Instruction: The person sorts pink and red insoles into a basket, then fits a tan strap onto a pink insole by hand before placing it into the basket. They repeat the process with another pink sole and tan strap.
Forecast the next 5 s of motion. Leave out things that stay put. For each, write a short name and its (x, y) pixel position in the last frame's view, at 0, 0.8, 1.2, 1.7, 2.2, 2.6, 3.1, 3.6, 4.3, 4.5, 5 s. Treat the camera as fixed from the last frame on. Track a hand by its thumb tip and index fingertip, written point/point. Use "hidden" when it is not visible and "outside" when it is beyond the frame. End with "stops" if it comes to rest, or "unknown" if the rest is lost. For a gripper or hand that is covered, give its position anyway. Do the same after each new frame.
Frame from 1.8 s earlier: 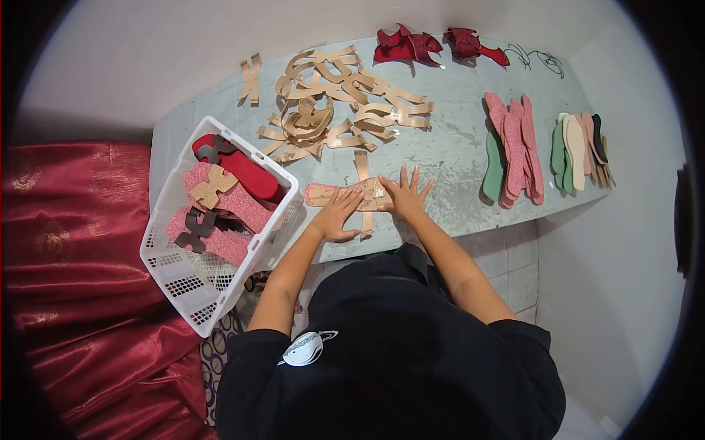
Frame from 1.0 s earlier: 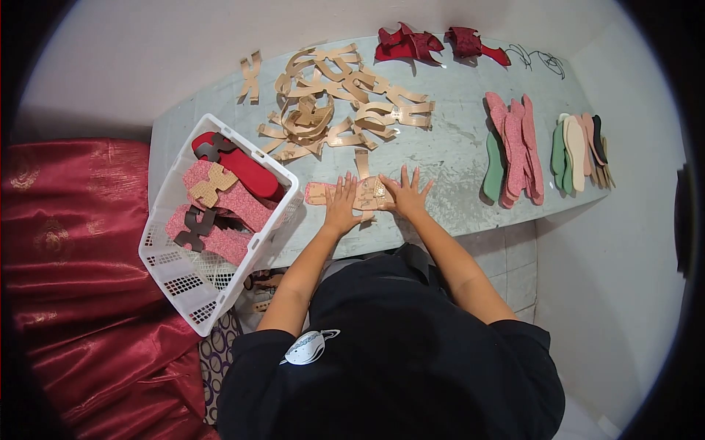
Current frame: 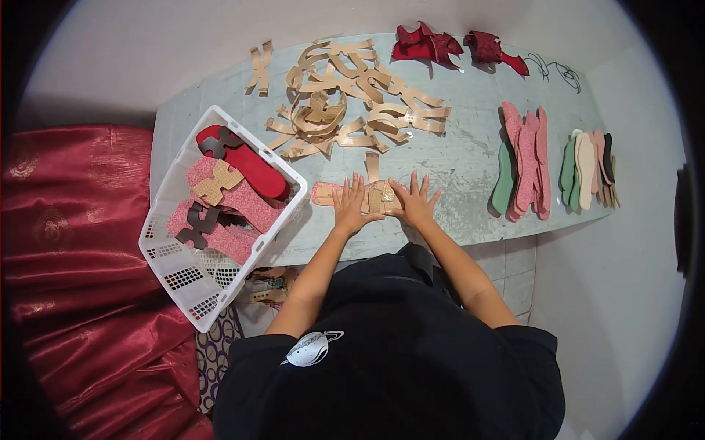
left hand: (384, 219)/(360, 177) (382, 215)/(362, 175) (382, 214)/(369, 178) (383, 212)/(347, 167) (382, 210)/(364, 167) (384, 207)/(373, 176) (378, 201)/(380, 179) (374, 202)/(379, 187) (376, 212)/(378, 195) (382, 218)/(380, 195) (382, 216)/(378, 191)

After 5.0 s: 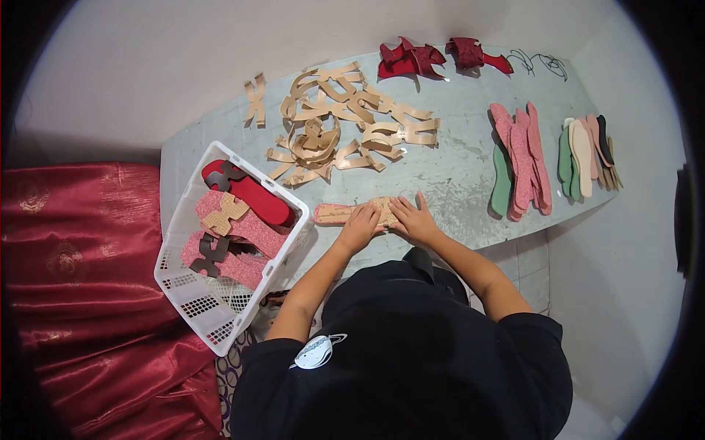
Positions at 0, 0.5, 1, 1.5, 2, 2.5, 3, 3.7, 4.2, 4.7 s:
pink patterned insole: (361, 213) (362, 212) (363, 212) (366, 201) (366, 201) (267, 247) (182, 273) (224, 259) stops
tan H-shaped strap: (382, 212) (384, 208) (385, 210) (385, 198) (358, 202) (259, 237) (163, 268) (210, 252) stops
left hand: (384, 232)/(378, 209) (383, 222)/(378, 206) (383, 224)/(383, 211) (378, 207)/(382, 193) (358, 217)/(354, 198) (257, 241)/(246, 231) (161, 273)/(155, 271) (208, 256)/(204, 256) (210, 256)/(198, 257) (210, 266)/(185, 268)
right hand: (391, 227)/(391, 205) (392, 216)/(391, 201) (392, 218)/(392, 204) (399, 211)/(397, 198) (389, 215)/(379, 200) (270, 231)/(254, 199) (220, 235)/(204, 211) (249, 237)/(235, 231) (251, 241)/(238, 234) (253, 245)/(240, 238)

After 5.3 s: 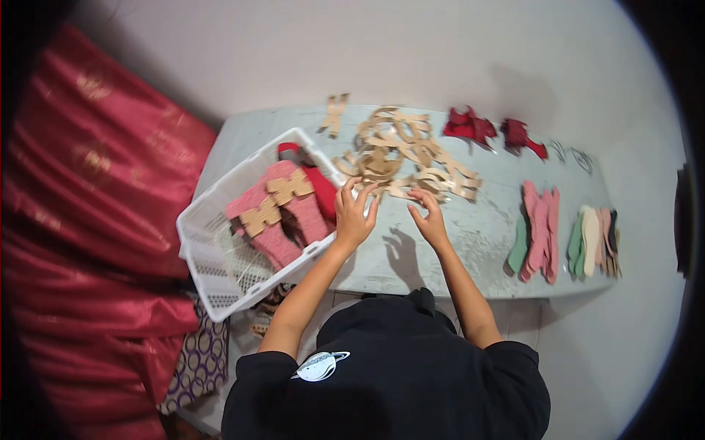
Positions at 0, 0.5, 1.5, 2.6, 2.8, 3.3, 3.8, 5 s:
pink patterned insole: (541, 233) (541, 233) (546, 228) (443, 194) (416, 177) (384, 173) (391, 177) (416, 204)
tan H-shaped strap: (432, 180) (432, 180) (432, 180) (432, 180) (432, 180) (436, 180) (457, 170) (421, 189)
left hand: (376, 201)/(374, 185) (490, 249)/(493, 242) (511, 257)/(512, 254) (443, 207)/(439, 187) (414, 187)/(408, 169) (384, 180)/(379, 165) (387, 181)/(385, 168) (409, 208)/(413, 198)
right hand: (410, 207)/(410, 195) (510, 267)/(512, 265) (528, 255)/(544, 256) (432, 251)/(442, 233) (439, 225)/(438, 216) (432, 183)/(435, 181) (462, 167)/(463, 159) (436, 224)/(439, 192)

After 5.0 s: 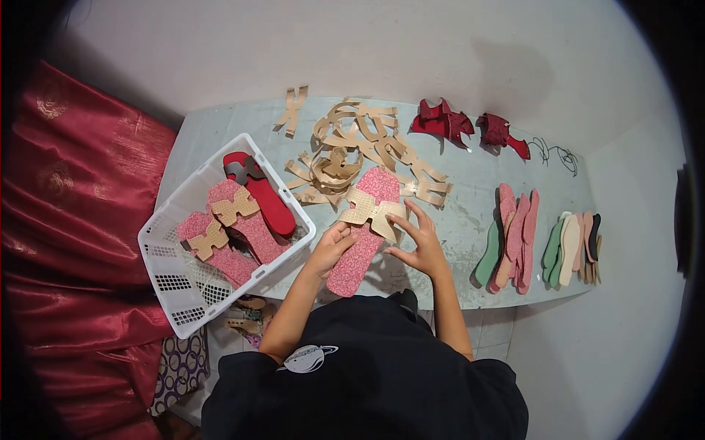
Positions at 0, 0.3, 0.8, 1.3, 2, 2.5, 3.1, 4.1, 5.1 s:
pink patterned insole: (365, 232) (366, 234) (368, 244) (369, 246) (367, 247) (366, 246) (366, 245) (358, 255) (357, 254)
tan H-shaped strap: (372, 212) (374, 217) (381, 220) (381, 221) (375, 222) (368, 219) (364, 217) (370, 240) (373, 251)
left hand: (357, 234)/(364, 220) (360, 235)/(365, 223) (363, 237)/(369, 227) (364, 241)/(372, 231) (362, 233)/(373, 233) (360, 232)/(372, 233) (365, 231)/(373, 228) (372, 264)/(374, 247) (363, 273)/(376, 255)
right hand: (387, 252)/(391, 218) (395, 249)/(394, 223) (402, 251)/(401, 225) (402, 254)/(403, 225) (407, 256)/(397, 233) (407, 259)/(389, 232) (393, 253)/(378, 226) (408, 282)/(401, 261) (395, 284)/(387, 268)

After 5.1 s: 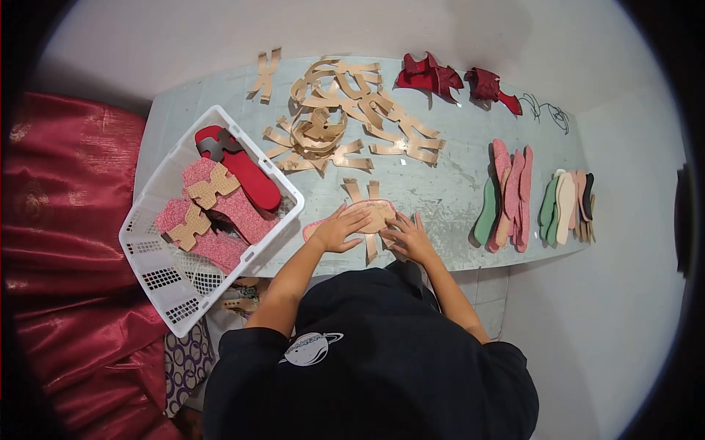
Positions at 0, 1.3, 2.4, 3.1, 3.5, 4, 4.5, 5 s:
left hand: (359, 240)/(370, 220) (359, 239)/(374, 227) (365, 233)/(374, 230) (375, 192)/(378, 179) (378, 205)/(375, 203) (375, 215)/(379, 202) (376, 215)/(379, 201) (371, 220)/(375, 213)

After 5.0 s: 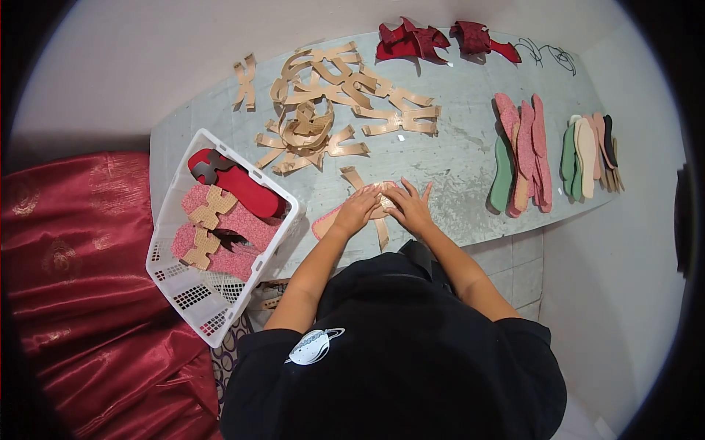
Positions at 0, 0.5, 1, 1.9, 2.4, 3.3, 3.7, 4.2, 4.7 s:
left hand: (377, 205)/(379, 197) (373, 212)/(376, 201) (355, 185)/(338, 165) (359, 179)/(360, 175) (362, 198)/(366, 192) (362, 208)/(367, 197) (366, 230)/(366, 198) (380, 234)/(367, 196) (377, 221)/(366, 196)

